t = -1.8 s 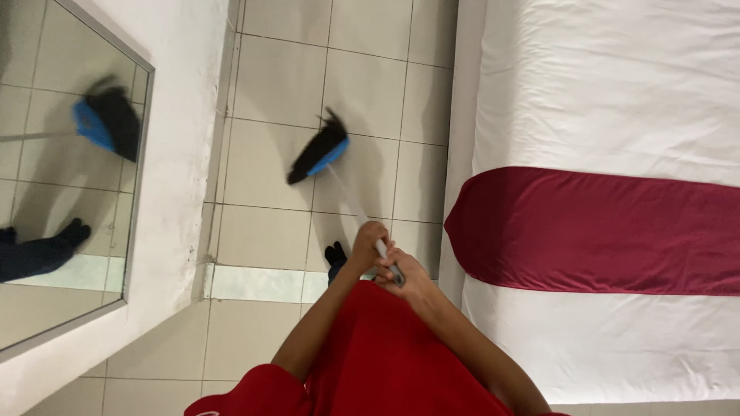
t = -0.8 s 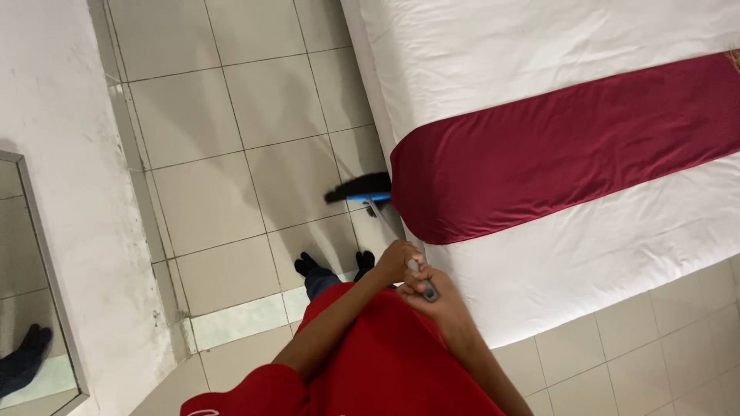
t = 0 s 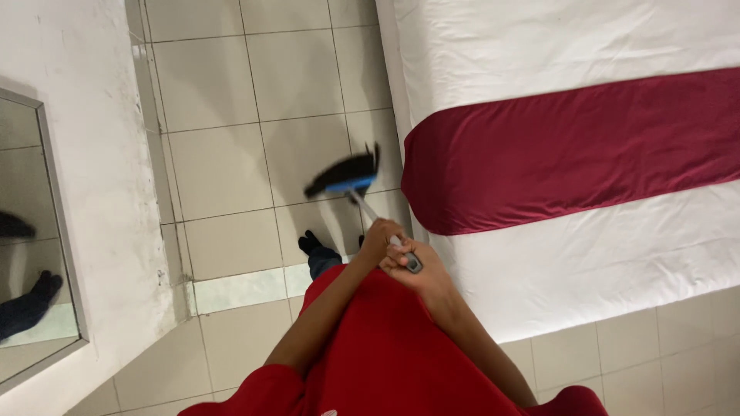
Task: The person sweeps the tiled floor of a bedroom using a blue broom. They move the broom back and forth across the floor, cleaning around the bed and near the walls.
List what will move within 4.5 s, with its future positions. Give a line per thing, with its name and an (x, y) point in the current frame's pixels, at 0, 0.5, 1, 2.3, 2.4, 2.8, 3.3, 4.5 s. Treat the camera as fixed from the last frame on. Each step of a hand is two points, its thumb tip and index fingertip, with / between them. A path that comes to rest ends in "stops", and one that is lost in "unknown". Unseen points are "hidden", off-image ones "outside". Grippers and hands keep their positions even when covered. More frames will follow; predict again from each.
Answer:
blue broom with black bristles and grey handle: (351, 191) (319, 124) (356, 194) (329, 196) (331, 184) (333, 205) (341, 196) (370, 195)
left hand: (412, 251)/(401, 245) (410, 217)/(394, 193) (403, 281)/(397, 247) (393, 263)/(385, 242) (408, 254)/(395, 237) (396, 274)/(392, 267) (425, 303)/(417, 283) (415, 279)/(413, 275)
right hand: (397, 252)/(405, 245) (405, 223)/(415, 212) (393, 271)/(405, 260) (367, 289)/(382, 275) (379, 290)/(397, 276) (378, 304)/(390, 297) (406, 334)/(421, 324) (424, 310)/(434, 309)

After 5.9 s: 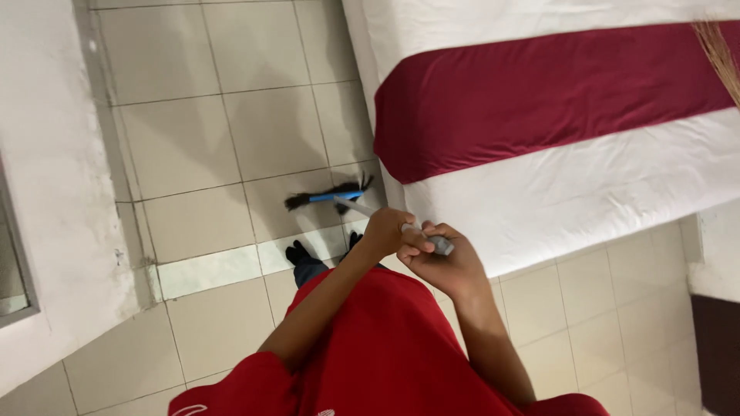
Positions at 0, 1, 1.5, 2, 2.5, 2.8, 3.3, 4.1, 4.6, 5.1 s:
blue broom with black bristles and grey handle: (336, 199) (235, 194) (221, 197) (348, 209) (201, 239) (225, 267) (282, 245) (318, 250) (314, 181) (360, 253)
left hand: (415, 234)/(410, 228) (343, 246)/(329, 231) (322, 239)/(314, 243) (404, 248)/(401, 246) (320, 263)/(319, 268) (333, 289)/(329, 281) (386, 269)/(380, 273) (391, 278)/(378, 281) (394, 262)/(392, 253) (452, 306)/(446, 300)
right hand: (423, 231)/(434, 229) (298, 271)/(315, 254) (323, 266)/(326, 252) (407, 278)/(416, 264) (346, 295)/(342, 281) (338, 307)/(344, 293) (400, 311)/(410, 297) (385, 311)/(394, 302) (413, 282)/(424, 289) (484, 331)/(496, 331)

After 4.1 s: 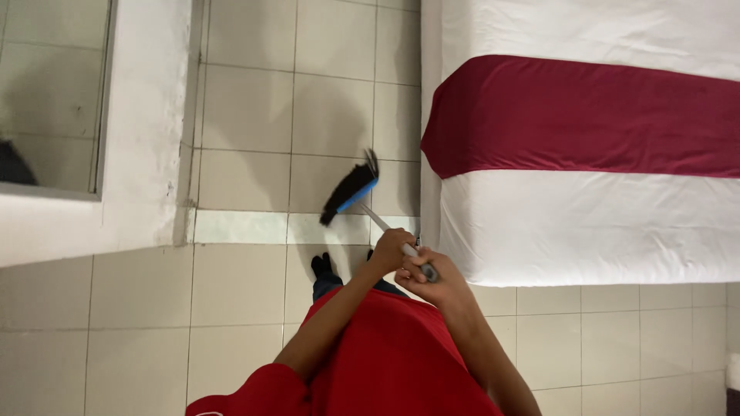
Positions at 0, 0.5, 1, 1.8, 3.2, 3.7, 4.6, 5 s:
blue broom with black bristles and grey handle: (360, 202) (369, 144) (399, 212) (403, 216) (348, 217) (234, 161) (334, 209) (373, 185)
left hand: (419, 253)/(406, 253) (423, 244)/(423, 235) (475, 291)/(469, 286) (472, 302)/(470, 295) (410, 264)/(396, 267) (343, 221)/(337, 229) (422, 268)/(405, 267) (417, 273)/(407, 269)
right hand: (413, 264)/(424, 258) (443, 253)/(451, 263) (509, 298)/(521, 303) (506, 316)/(519, 320) (405, 283)/(420, 285) (351, 263)/(348, 245) (407, 293)/(427, 284) (405, 298)/(417, 298)

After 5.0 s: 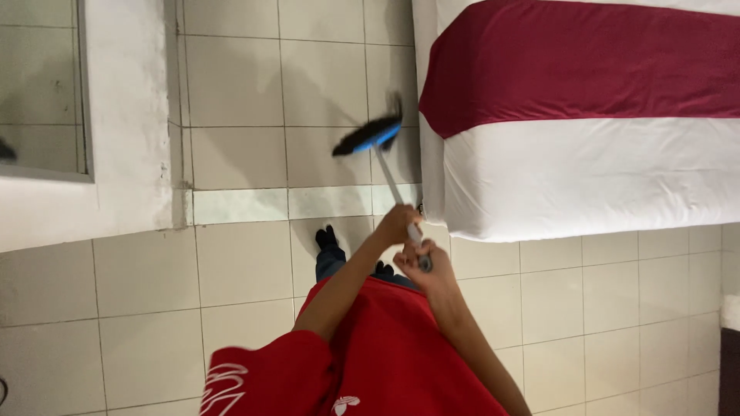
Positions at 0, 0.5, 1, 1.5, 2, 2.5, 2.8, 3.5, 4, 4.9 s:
blue broom with black bristles and grey handle: (376, 144) (428, 212) (446, 240) (466, 258) (411, 251) (386, 259) (268, 211) (396, 274) (391, 202) (506, 337)
left hand: (426, 233)/(415, 230) (484, 279)/(479, 272) (474, 309)/(469, 305) (517, 331)/(508, 320) (451, 327)/(444, 322) (449, 321)/(447, 323) (363, 275)/(363, 278) (439, 329)/(431, 325) (431, 319)/(431, 315) (540, 408)/(537, 412)
right hand: (418, 253)/(430, 253) (516, 307)/(531, 302) (504, 335)/(514, 335) (578, 383)/(585, 368) (468, 357)/(478, 358) (481, 390)/(482, 370) (389, 321)/(378, 299) (455, 364)/(460, 346) (456, 373)/(459, 353) outside

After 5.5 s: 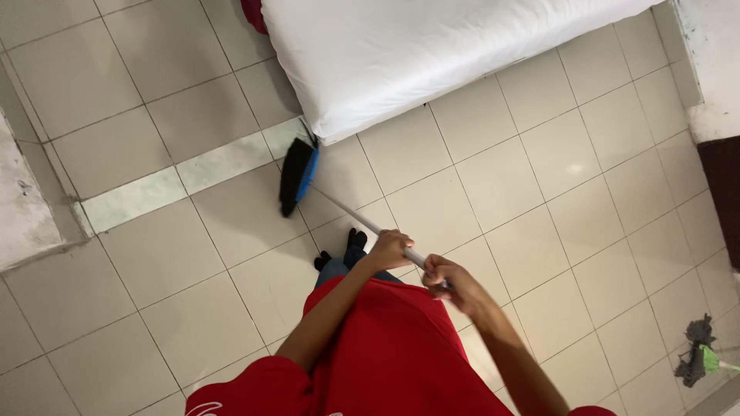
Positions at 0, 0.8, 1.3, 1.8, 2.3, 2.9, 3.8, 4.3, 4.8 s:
blue broom with black bristles and grey handle: (310, 183) (190, 193) (237, 211) (285, 197) (249, 201) (329, 198) (411, 180) (331, 199) (412, 220)
left hand: (411, 260)/(405, 255) (368, 252)/(367, 248) (377, 269)/(376, 264) (433, 228)/(423, 224) (381, 248)/(379, 240) (477, 237)/(471, 234) (529, 223)/(513, 225) (462, 215)/(454, 213) (511, 231)/(500, 225)
right hand: (431, 284)/(429, 271) (385, 266)/(380, 249) (378, 277)/(377, 271) (444, 233)/(431, 223) (394, 260)/(385, 244) (490, 236)/(491, 218) (544, 222)/(549, 198) (495, 230)/(487, 215) (543, 260)/(540, 252)

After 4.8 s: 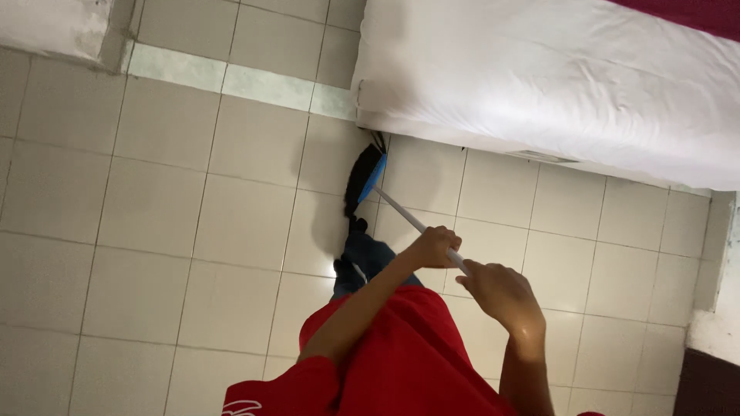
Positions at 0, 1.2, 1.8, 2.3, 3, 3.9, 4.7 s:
blue broom with black bristles and grey handle: (376, 187) (513, 208) (463, 181) (563, 249) (502, 190) (502, 179) (597, 273)
left hand: (458, 263)/(453, 251) (617, 278)/(596, 276) (526, 275)/(522, 266) (605, 325)/(594, 315) (532, 265)/(536, 247) (573, 295)/(550, 287) (695, 393)/(670, 369)
right hand: (462, 278)/(466, 275) (692, 294)/(668, 276) (590, 295)/(583, 296) (674, 352)/(663, 356) (609, 303)/(596, 299) (530, 261)/(525, 238) (587, 331)/(582, 322)

